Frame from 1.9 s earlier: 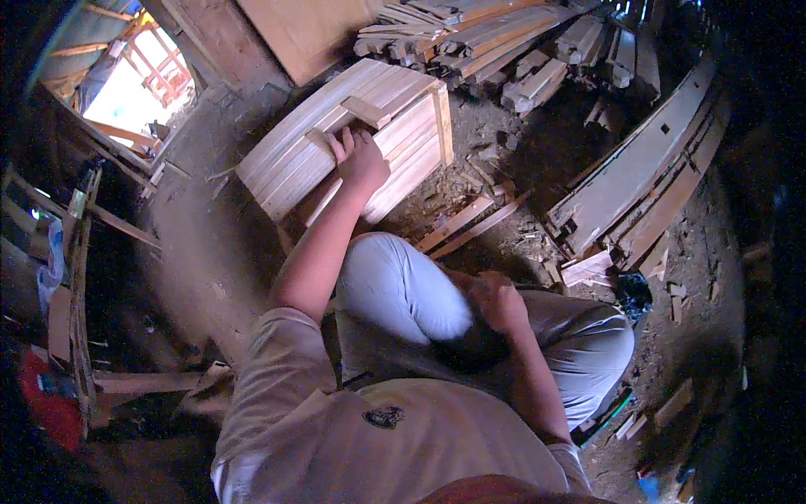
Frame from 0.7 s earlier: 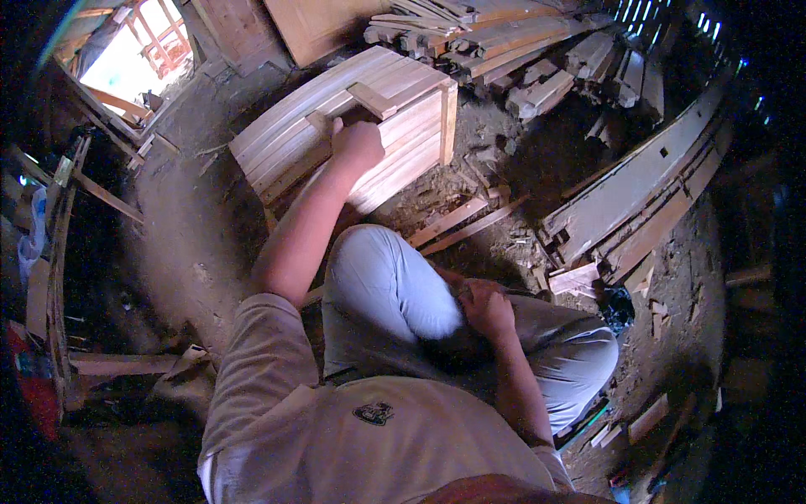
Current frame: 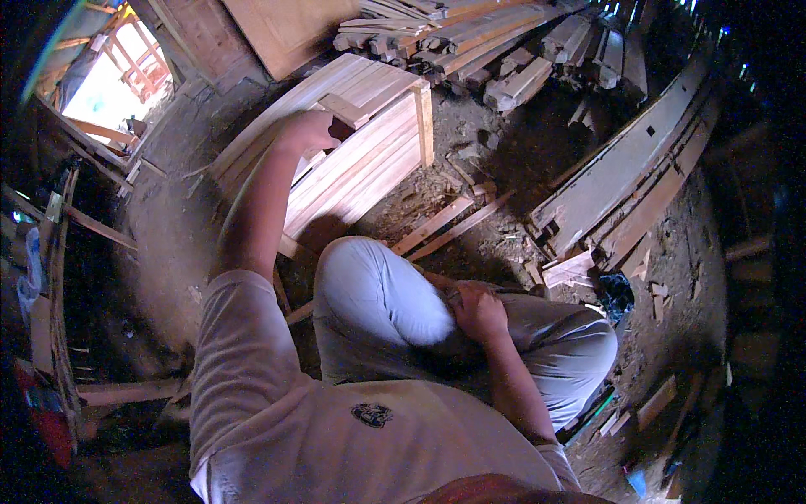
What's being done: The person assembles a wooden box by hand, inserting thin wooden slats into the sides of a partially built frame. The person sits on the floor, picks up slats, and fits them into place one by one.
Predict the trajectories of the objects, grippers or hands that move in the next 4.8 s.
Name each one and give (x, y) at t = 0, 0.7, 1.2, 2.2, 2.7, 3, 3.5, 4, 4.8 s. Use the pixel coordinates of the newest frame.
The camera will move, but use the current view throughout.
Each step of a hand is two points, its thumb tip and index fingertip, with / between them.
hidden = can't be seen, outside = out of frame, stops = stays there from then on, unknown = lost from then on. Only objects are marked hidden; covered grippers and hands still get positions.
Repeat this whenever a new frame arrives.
left hand: (334, 143)/(326, 130) (344, 128)/(339, 129) (343, 139)/(339, 133) (210, 122)/(215, 118) (246, 184)/(261, 173) (246, 187)/(255, 177) (241, 194)/(253, 184) (240, 195)/(255, 184) (284, 238)/(281, 233)

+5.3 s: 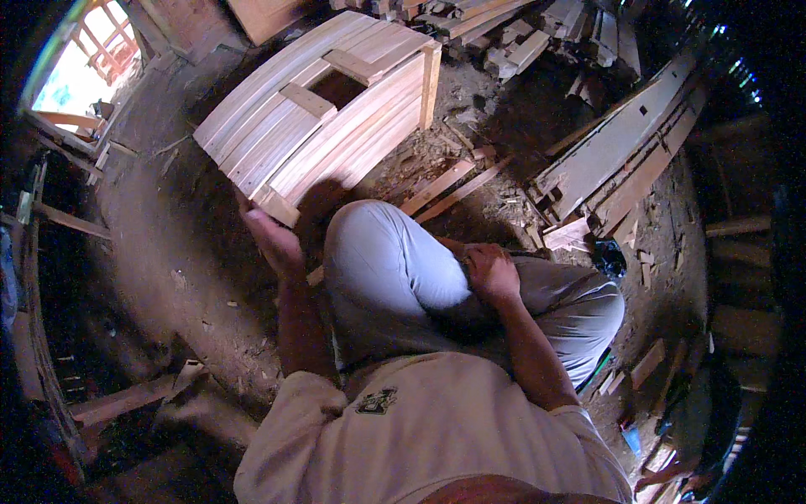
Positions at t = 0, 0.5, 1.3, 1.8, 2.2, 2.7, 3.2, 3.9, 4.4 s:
wooden slatted box: (324, 116) (315, 120) (309, 134) (307, 121) (286, 94) (335, 69) (388, 103) (360, 78) (364, 51)
left hand: (251, 206)/(248, 197) (221, 157)/(217, 164) (192, 184)/(184, 180) (189, 197)/(181, 189) (179, 236)/(184, 233) (301, 192)/(302, 194) (330, 206)/(327, 209) (264, 172)/(264, 170) (260, 84)/(260, 79)
right hand: (474, 263)/(477, 257) (465, 263)/(467, 256) (457, 205)/(454, 206) (432, 98)/(418, 108) (376, 69)/(383, 93) (335, 145)/(367, 112) (331, 157)/(379, 133) (290, 114)/(348, 92) (308, 121)/(330, 62)

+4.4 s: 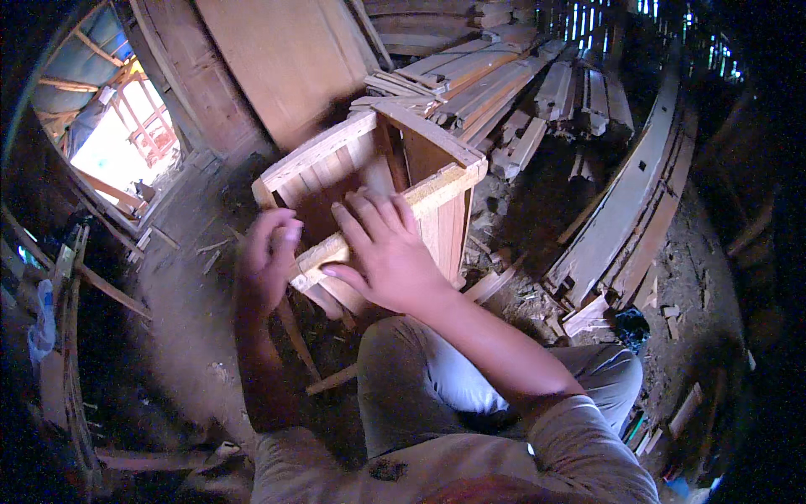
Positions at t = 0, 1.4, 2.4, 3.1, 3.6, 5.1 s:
wooden slatted box: (374, 202) (366, 230) (335, 221) (343, 226) (335, 222) (327, 229)
bundle of thin wooden slats: hidden hidden hidden (403, 91) (410, 97) (511, 226)
left hand: (294, 230)/(293, 222) (313, 235)/(344, 221) (314, 266)/(289, 252) (290, 283)/(268, 270) (289, 287)/(268, 272) (492, 237)/(473, 227)
right hand: (336, 268)/(348, 217) (532, 335)/(540, 322) (504, 231)/(501, 233) (428, 104)/(437, 102) (447, 99)/(455, 98) (529, 283)/(527, 263)

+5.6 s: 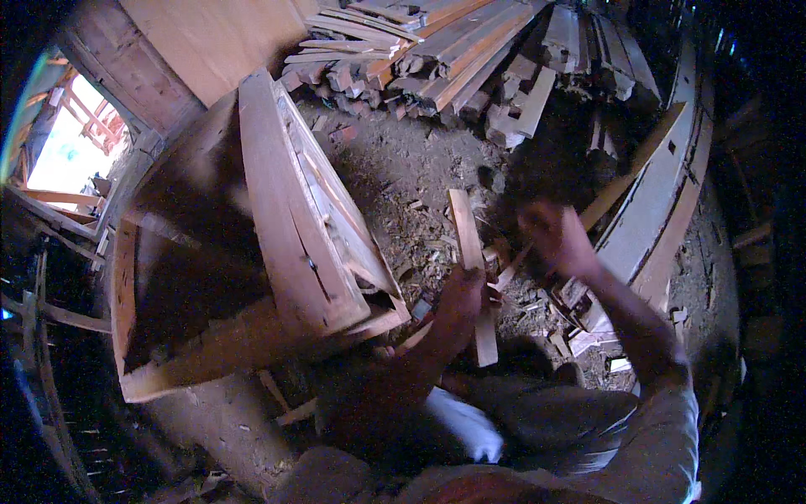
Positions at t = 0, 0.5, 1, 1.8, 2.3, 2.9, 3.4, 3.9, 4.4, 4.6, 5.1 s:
bundle of thin wooden slats: (474, 277) (472, 275) (432, 245) (462, 275) (468, 272) (474, 267) (453, 243) (466, 255) (460, 250) (479, 265) (495, 260)
pale wooden slat: hidden (337, 44) (420, 92) (465, 273) hidden hidden hidden hidden hidden hidden hidden
small bunch of wooden slats: (350, 35) (350, 35) (350, 35) (350, 35) (359, 24) (367, 31) (462, 102) (463, 264) hidden hidden hidden
thin wooden slat: hidden hidden hidden hidden hidden (396, 10) (396, 10) (396, 10) (396, 10) (396, 10) (448, 30)
left hand: (485, 269)/(489, 268) (487, 270)/(488, 268) (423, 225)/(448, 227) (476, 264)/(474, 270) (495, 279)/(491, 283) (494, 271)/(487, 272) (474, 237)/(475, 246) (419, 235)/(460, 222) (433, 232)/(458, 227) (459, 248)/(469, 246) (487, 257)/(499, 256)
right hand: (528, 225)/(526, 221) (383, 62)/(361, 50) (484, 170)/(474, 134) (480, 130)/(483, 111) (378, 39)/(399, 21) (393, 52)/(402, 37) (508, 151)/(509, 134) (492, 325)/(506, 301) (537, 236)/(525, 216) (441, 43)/(443, 29) (485, 54)/(494, 49)

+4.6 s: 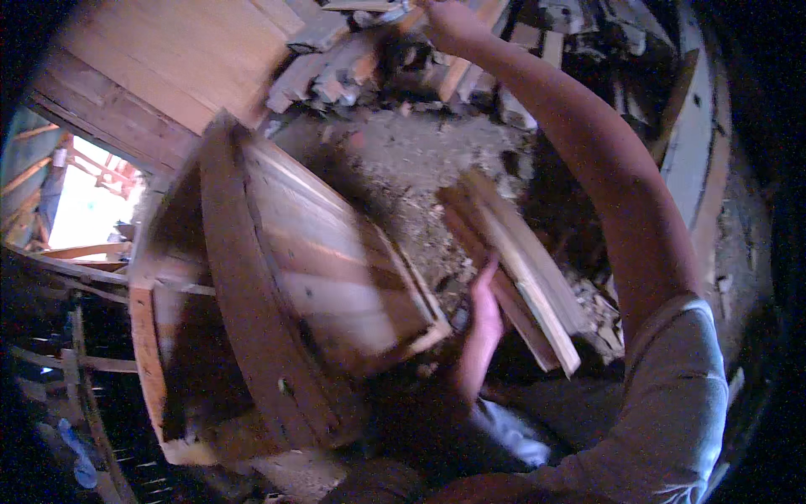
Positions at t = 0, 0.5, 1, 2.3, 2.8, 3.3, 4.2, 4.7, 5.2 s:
bundle of thin wooden slats: (513, 268) (529, 262) (516, 265) (530, 284) (525, 278) (541, 263) (555, 270) (544, 266) (573, 280)
thin wooden slat: (363, 6) (417, 12) (701, 366) hidden hidden hidden hidden hidden hidden
reddish wooden slat: hidden hidden hidden (556, 240) (590, 277) (575, 277) (584, 274) (595, 289) (592, 287)
left hand: (488, 256)/(500, 247) (520, 261)/(533, 256) (522, 255)/(522, 243) (521, 262)/(528, 255) (531, 274)/(534, 272) (555, 291)/(544, 275) (565, 297)/(559, 275) (550, 286)/(533, 285) (558, 294)/(551, 279)
right hand: (421, 28)/(419, 13) (472, 30)/(480, 22) (738, 253)/(728, 247) (567, 279)/(564, 265) (585, 288)/(597, 283) (578, 278)/(585, 254) (592, 260)/(592, 245) (616, 242)/(612, 233) (612, 250)/(606, 239)

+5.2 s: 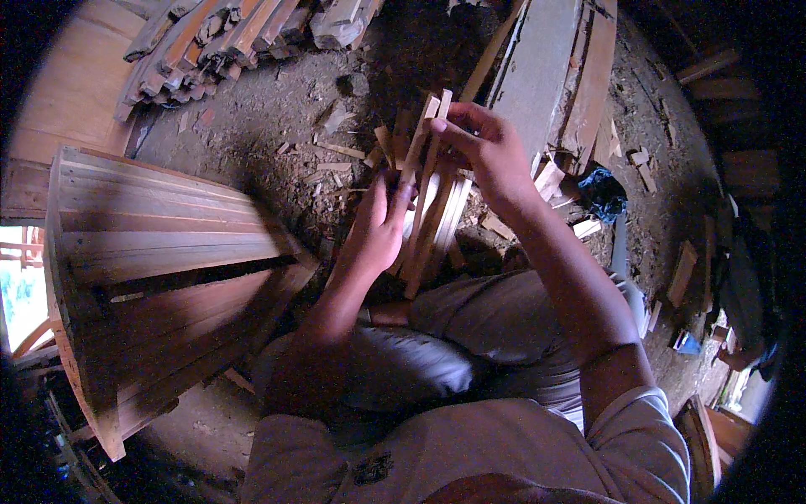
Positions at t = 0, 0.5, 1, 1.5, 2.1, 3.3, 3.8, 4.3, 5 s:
bundle of thin wooden slats: (412, 170) (379, 175) (386, 199) (297, 185) (335, 195) (401, 192) (308, 183) (320, 187) (318, 191)
reddish wooden slat: (431, 170) hidden hidden hidden (427, 129) (411, 191) (317, 181) (329, 186) (327, 189)
brown wooden slat: hidden hidden hidden hidden hidden hidden (391, 160) (400, 167) (407, 163)
left hand: (404, 190)/(398, 179) (380, 173)/(383, 182) (405, 218)/(380, 204) (313, 212)/(300, 205) (352, 189)/(339, 202) (412, 217)/(402, 188) (327, 175)/(321, 177) (338, 178)/(327, 180) (338, 179)/(327, 183)
right hand: (438, 122)/(435, 116) (458, 99)/(449, 93) (531, 113)/(513, 113) (415, 212)/(423, 209) (415, 149)/(416, 149) (409, 182)/(403, 173) (424, 228)/(432, 220) (393, 223)/(407, 202) (415, 208)/(426, 201)

